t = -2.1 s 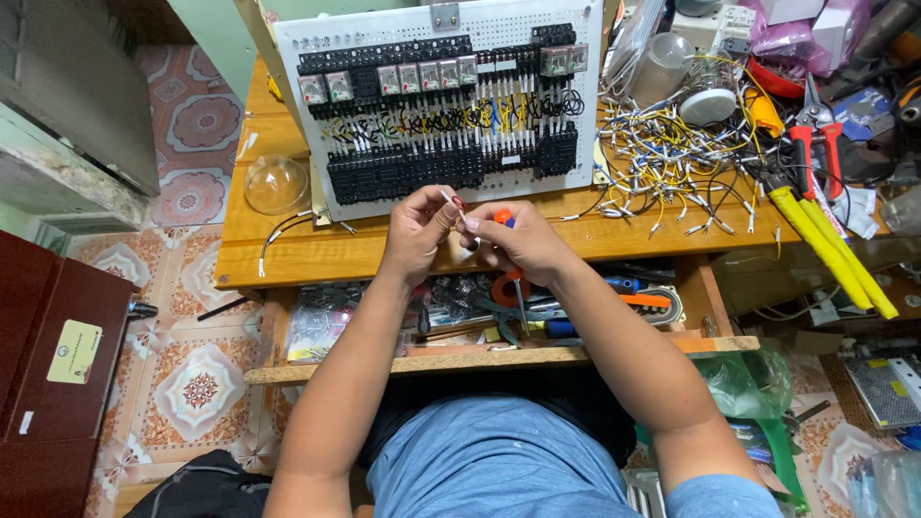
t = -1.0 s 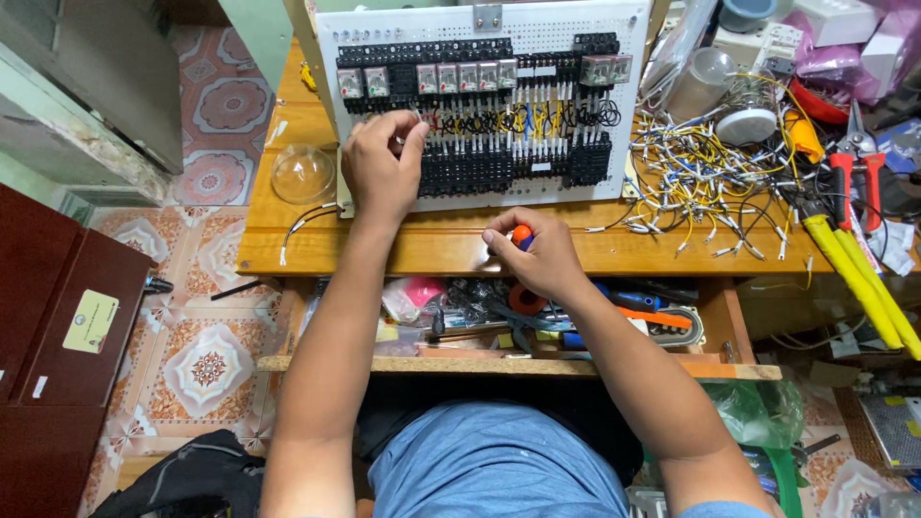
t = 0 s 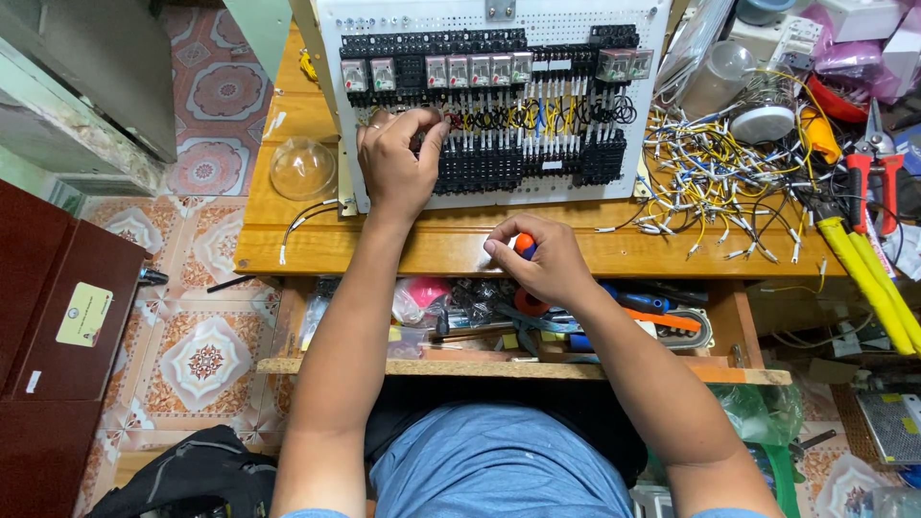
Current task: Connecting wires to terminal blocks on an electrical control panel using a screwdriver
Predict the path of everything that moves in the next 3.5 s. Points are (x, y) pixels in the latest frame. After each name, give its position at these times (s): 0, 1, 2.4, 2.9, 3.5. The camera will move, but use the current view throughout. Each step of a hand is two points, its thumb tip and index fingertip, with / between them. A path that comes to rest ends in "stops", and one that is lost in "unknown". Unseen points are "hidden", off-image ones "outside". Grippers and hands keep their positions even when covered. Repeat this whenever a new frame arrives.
orange and blue screwdriver: (527, 252) (525, 261) (464, 206) (458, 188) (454, 191)
right hand: (490, 246)/(491, 244) (506, 263)/(492, 235) (457, 226)/(453, 229) (447, 214)/(449, 191) (455, 213)/(441, 192)

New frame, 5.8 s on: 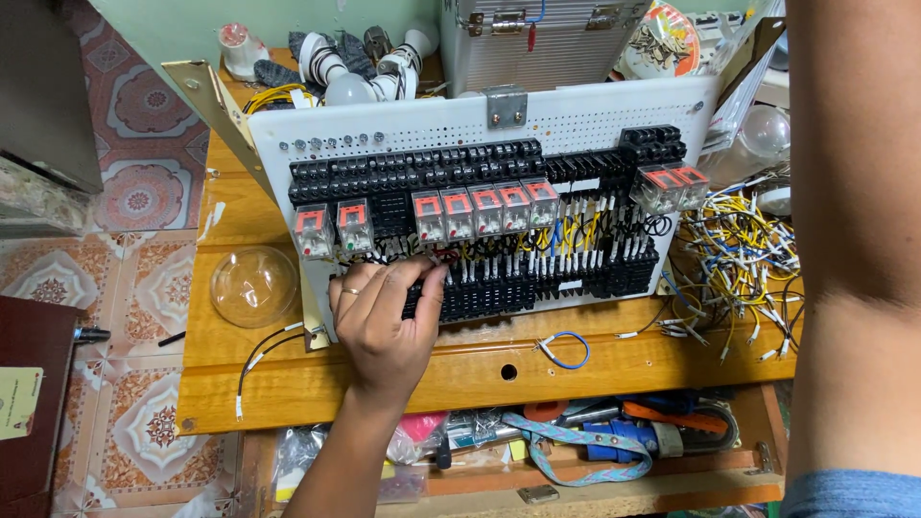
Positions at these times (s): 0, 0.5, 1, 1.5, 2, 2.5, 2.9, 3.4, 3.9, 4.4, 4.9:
orange and blue screwdriver: hidden hidden hidden (894, 436) (817, 515) outside outside outside outside outside (566, 464)
left hand: (439, 265)/(431, 271) (439, 268)/(433, 274) (438, 276)/(432, 277) (420, 273)/(413, 294) (432, 264)/(419, 279) (433, 251)/(422, 241) (431, 262)/(429, 254) (430, 260)/(428, 256) (431, 254)/(422, 252) (433, 252)/(420, 255) (431, 257)/(415, 266)

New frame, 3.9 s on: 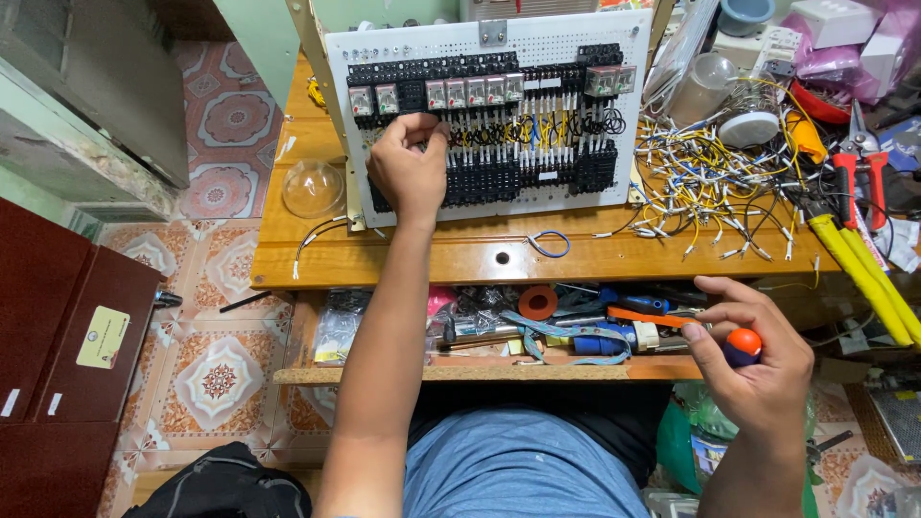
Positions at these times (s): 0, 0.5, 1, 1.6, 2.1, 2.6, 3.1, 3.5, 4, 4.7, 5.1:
orange and blue screwdriver: (735, 347) (673, 312) (503, 136) (461, 125) hidden hidden hidden hidden hidden (823, 187) outside
left hand: (444, 124)/(438, 120) (446, 122)/(436, 121) (444, 127)/(432, 129) (444, 123)/(432, 128) (441, 125)/(434, 128) (440, 137)/(434, 129) (440, 134)/(433, 136) (439, 140)/(433, 131) (437, 137)/(434, 134) stops
right hand: (691, 323)/(701, 323) (655, 325)/(654, 296) (498, 155)/(517, 143) (469, 136)/(466, 134) (445, 129)/(458, 122) (450, 115)/(447, 107) (448, 127)/(444, 120) (451, 125)/(445, 117) (451, 138)/(453, 135) (831, 170)/(857, 159) outside

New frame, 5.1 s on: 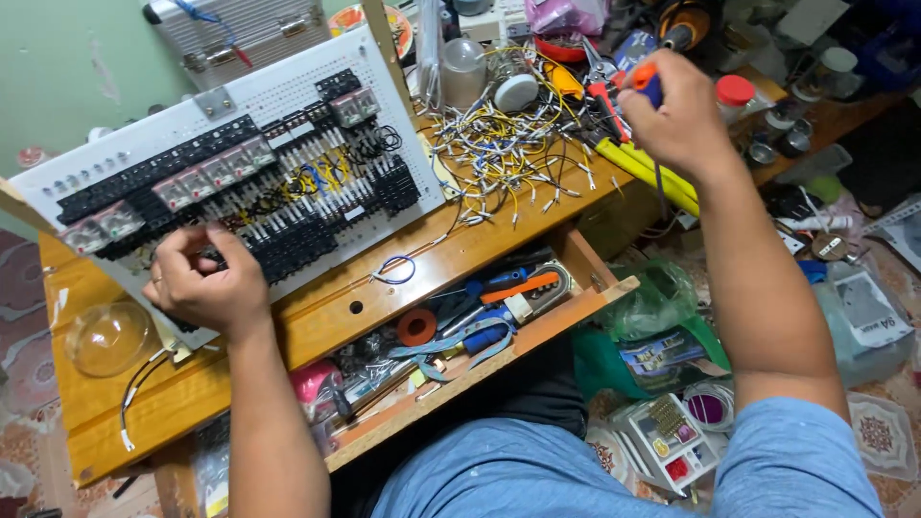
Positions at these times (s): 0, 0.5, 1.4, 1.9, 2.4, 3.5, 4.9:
orange and blue screwdriver: (651, 98) (635, 163) (574, 132) (534, 126) (539, 119) (559, 128) (379, 236)
left hand: (207, 231)/(204, 235) (209, 234)/(203, 243) (210, 234)/(207, 243) (206, 232)/(205, 242) (207, 233)/(204, 242) (208, 232)/(206, 237) (327, 250)/(339, 241)
right hand: (630, 96)/(630, 93) (606, 183)/(623, 176) (545, 145)/(552, 141) (499, 133)/(507, 133) (524, 130)/(518, 132) (551, 146)/(556, 137) (348, 251)/(341, 242)

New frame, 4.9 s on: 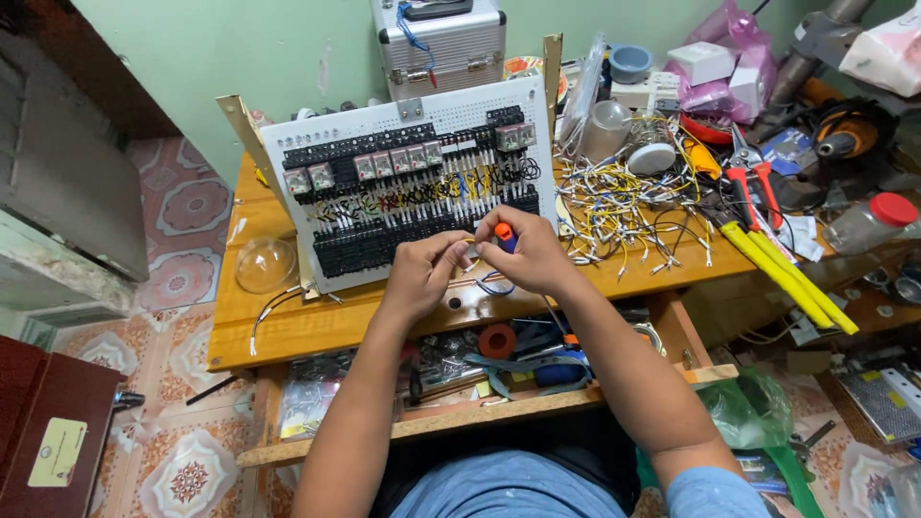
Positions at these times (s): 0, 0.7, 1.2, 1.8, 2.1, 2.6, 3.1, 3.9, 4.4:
orange and blue screwdriver: (511, 245) (501, 272) (518, 250) (514, 252) (524, 276) (527, 270) (519, 250) (513, 255) (513, 254)
left hand: (466, 243)/(476, 239) (470, 259)/(480, 267) (471, 254)/(486, 251) (472, 255)/(481, 245) (470, 256)/(484, 253) (468, 255)/(479, 249) (482, 260)/(490, 257) (468, 245)/(478, 247) (468, 250)/(468, 248)
right hand: (482, 249)/(478, 240) (476, 280)/(478, 270) (480, 250)/(486, 241) (476, 256)/(479, 248) (478, 253)/(481, 257) (488, 231)/(487, 239) (486, 240)/(486, 243) (475, 252)/(482, 248) (479, 247)/(479, 243)

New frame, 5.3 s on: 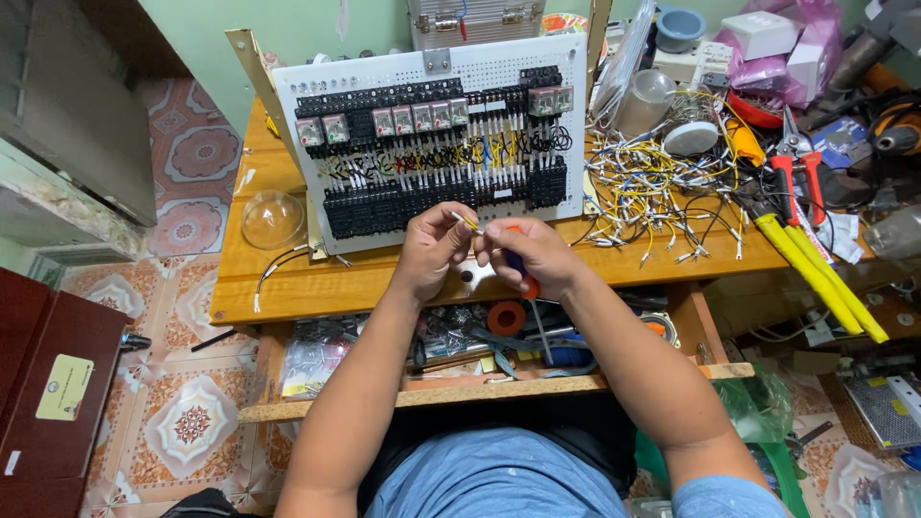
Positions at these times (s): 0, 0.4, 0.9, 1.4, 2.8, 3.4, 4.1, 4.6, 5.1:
orange and blue screwdriver: (522, 273) (516, 279) (519, 270) (506, 246) (498, 253) stops
short yellow wire: (472, 226) (465, 226) (446, 187) (374, 158) (376, 164) (382, 166) (384, 169) stops
left hand: (471, 220)/(475, 221) (469, 220)/(473, 225) (440, 191)/(442, 190) (373, 167)/(373, 171) (376, 177)/(374, 155) (382, 175)/(379, 156) (383, 173)/(380, 166) stops
right hand: (485, 228)/(480, 247) (473, 241)/(473, 253) (476, 230)/(472, 239) (467, 242)/(469, 248) (461, 261)/(464, 263) stops

